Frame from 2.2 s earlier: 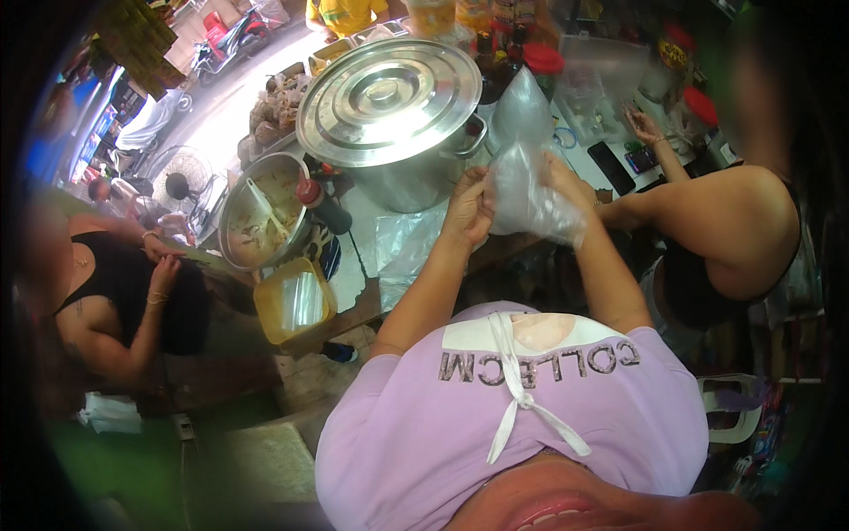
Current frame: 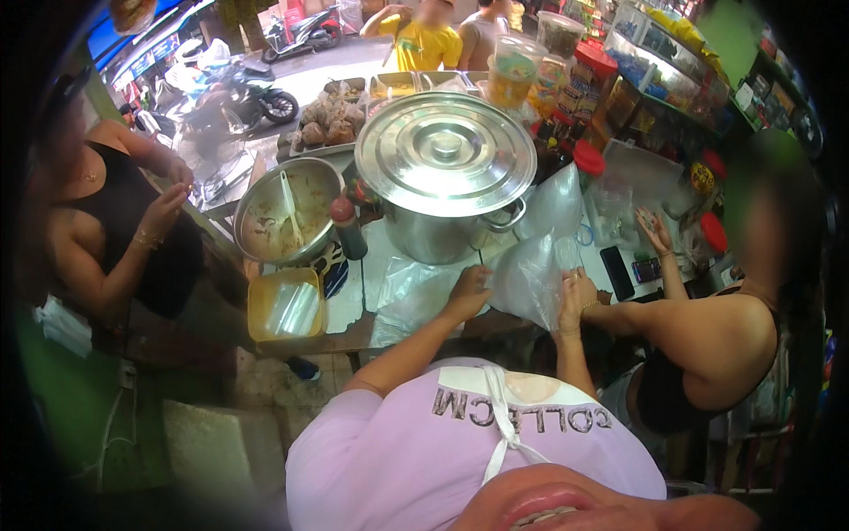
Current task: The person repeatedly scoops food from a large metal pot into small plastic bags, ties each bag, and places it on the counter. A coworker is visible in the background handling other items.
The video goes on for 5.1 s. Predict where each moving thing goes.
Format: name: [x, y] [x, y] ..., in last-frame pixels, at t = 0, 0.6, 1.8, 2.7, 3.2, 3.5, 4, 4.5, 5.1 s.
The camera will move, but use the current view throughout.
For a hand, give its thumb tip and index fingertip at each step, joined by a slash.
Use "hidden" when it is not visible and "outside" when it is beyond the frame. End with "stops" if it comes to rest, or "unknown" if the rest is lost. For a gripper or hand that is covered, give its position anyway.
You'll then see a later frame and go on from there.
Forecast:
clear plastic bag: hidden hidden [400, 319] [392, 350] [440, 341] [444, 342] [467, 329] [479, 329] [523, 312]
left hand: [494, 294]/[489, 267] [504, 304]/[494, 261] [389, 342]/[363, 335] [376, 350]/[373, 332] [409, 352]/[404, 338] [413, 336]/[407, 330] [425, 326]/[418, 321] [432, 320]/[421, 314] [377, 325]/[369, 332]
right hand: [556, 286]/[557, 274] [498, 289]/[531, 269] [429, 348]/[414, 317] [400, 328]/[388, 298] [442, 330]/[446, 312] [469, 332]/[471, 318] [508, 302]/[506, 293] [526, 288]/[523, 283] [537, 245]/[532, 245]

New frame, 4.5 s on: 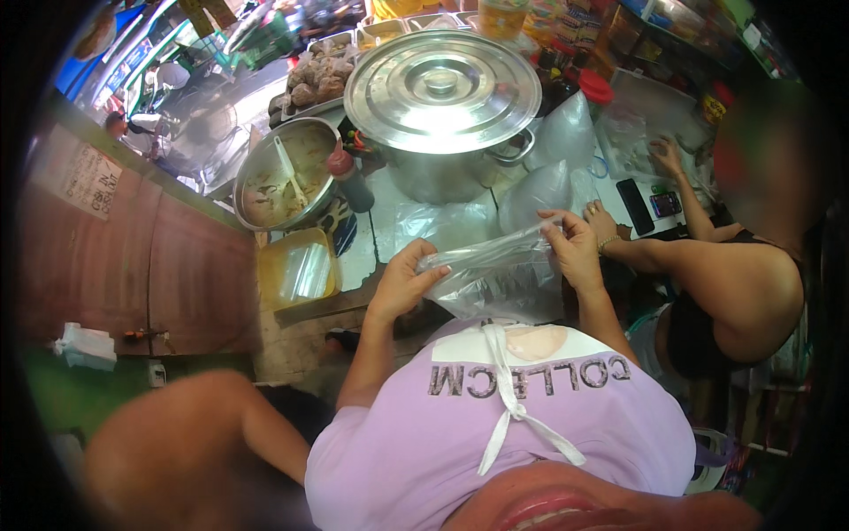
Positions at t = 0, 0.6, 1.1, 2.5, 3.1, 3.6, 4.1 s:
clear plastic bag: [497, 276] [541, 255] [440, 280] [522, 255] [550, 227] [539, 226] [544, 221]
left hand: [447, 270]/[435, 265] [391, 282]/[384, 290] [461, 291]/[452, 249] [490, 231]/[511, 221] [509, 208]/[506, 201] [511, 233]/[506, 218] [497, 240]/[495, 227]
right hand: [542, 229]/[539, 223] [551, 183]/[545, 183] [456, 284]/[455, 271] [569, 204]/[558, 208] [564, 202]/[554, 190] [557, 242]/[551, 227] [556, 231]/[557, 221]

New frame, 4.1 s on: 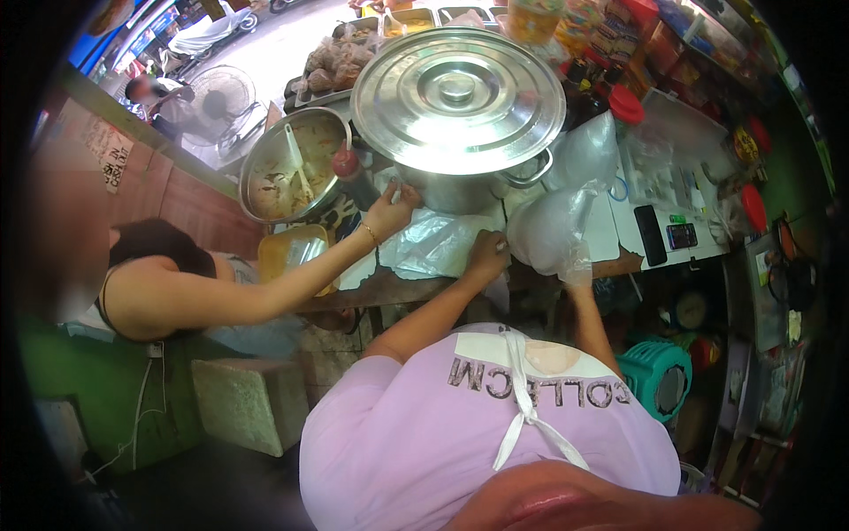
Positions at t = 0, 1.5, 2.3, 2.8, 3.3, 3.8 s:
clear plastic bag: [554, 239] [505, 287] [507, 309] [483, 319] [490, 312] [518, 292]
left hand: [503, 253]/[503, 239] [479, 286]/[483, 271] [478, 305]/[480, 295] [413, 337]/[417, 327] [502, 281]/[504, 274] [469, 256]/[474, 244]
right hand: [565, 250]/[567, 239] [561, 281]/[555, 283] [542, 294]/[542, 293] [551, 288]/[549, 293] [519, 282]/[514, 267] [593, 263]/[585, 271]

